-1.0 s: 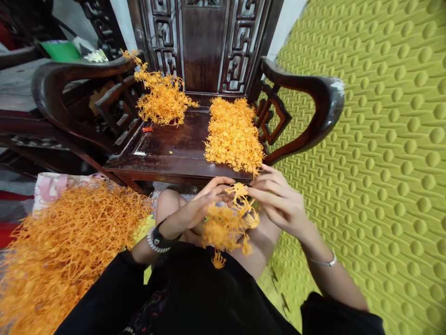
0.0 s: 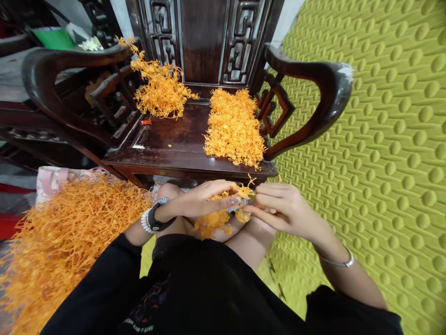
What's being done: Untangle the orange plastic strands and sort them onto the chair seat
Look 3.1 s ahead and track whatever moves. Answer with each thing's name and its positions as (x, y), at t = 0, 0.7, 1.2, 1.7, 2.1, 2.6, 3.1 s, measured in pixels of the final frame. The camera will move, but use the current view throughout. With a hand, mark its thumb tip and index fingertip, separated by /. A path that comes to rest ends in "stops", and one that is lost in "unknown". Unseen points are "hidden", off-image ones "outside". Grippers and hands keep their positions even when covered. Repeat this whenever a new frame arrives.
tangled bunch of orange plastic sprigs: (220, 212) (224, 228) (194, 185) (226, 214) (221, 210) (235, 213) (221, 199)
branched orange plastic sprig: hidden (259, 210) (264, 194) (269, 180) (252, 202) (268, 199) (243, 230)
left hand: (237, 201)/(240, 198) (224, 213)/(206, 217) (198, 150)/(183, 166) (228, 184)/(218, 193) (234, 190)/(241, 190) (243, 206)/(227, 210) (209, 199)/(206, 207)
right hand: (248, 205)/(265, 216) (260, 222)/(269, 233) unknown

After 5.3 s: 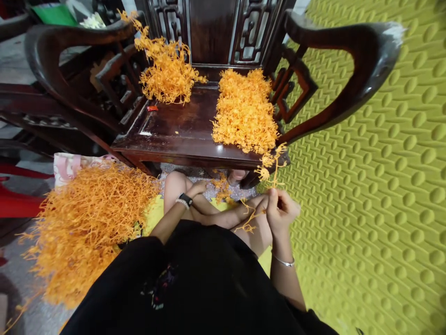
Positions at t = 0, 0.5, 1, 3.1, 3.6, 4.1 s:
tangled bunch of orange plastic sprigs: (223, 189) (223, 189) (220, 175) hidden (190, 205) (190, 205)
branched orange plastic sprig: (268, 186) (275, 203) (273, 200) (267, 210) stops
right hand: (271, 191)/(265, 198) (285, 204)/(275, 209) (287, 200)/(277, 206) (280, 199)/(272, 209) (275, 202)/(270, 211) (281, 199)/(273, 209)

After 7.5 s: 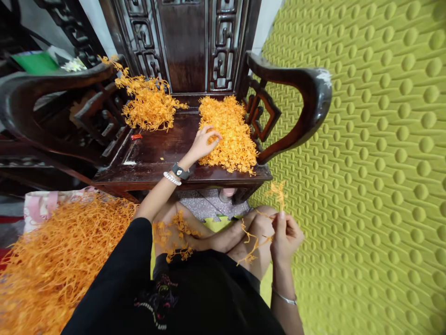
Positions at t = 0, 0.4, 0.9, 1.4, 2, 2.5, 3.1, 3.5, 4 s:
branched orange plastic sprig: (270, 223) (251, 212) (248, 189) (233, 193) (245, 225) (253, 203) (237, 205) (224, 196) (240, 212)
left hand: (217, 139)/(219, 139) (246, 224)/(256, 159) (238, 173)/(224, 145) (210, 137)/(218, 163) (172, 93)/(178, 131) (258, 195)/(236, 197) (200, 130)/(208, 125) (214, 142)/(207, 165) (186, 82)/(184, 106)
right hand: (281, 212)/(272, 219) (250, 210)/(246, 210) (244, 197)/(239, 191) (236, 196)/(228, 193) (250, 231)/(241, 221) (253, 208)/(248, 196) (240, 211)/(230, 202) (230, 202)/(220, 195) (248, 212)/(238, 210)

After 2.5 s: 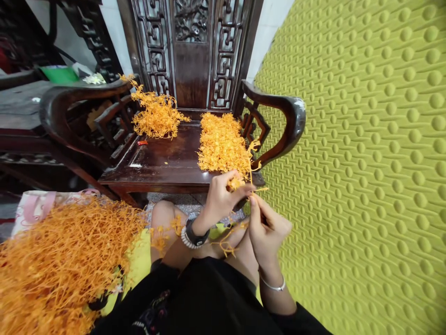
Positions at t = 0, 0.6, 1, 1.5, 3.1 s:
branched orange plastic sprig: (249, 195) (237, 197) (226, 191) (239, 207) (267, 212)
left hand: (254, 185)/(236, 191) (209, 136)/(214, 134) (220, 145)/(212, 166) (195, 100)/(191, 119) (201, 128)/(207, 134)
right hand: (250, 201)/(245, 191) (240, 203)/(231, 195) (231, 196)/(222, 190) (245, 207)/(237, 205) (274, 198)/(267, 199)

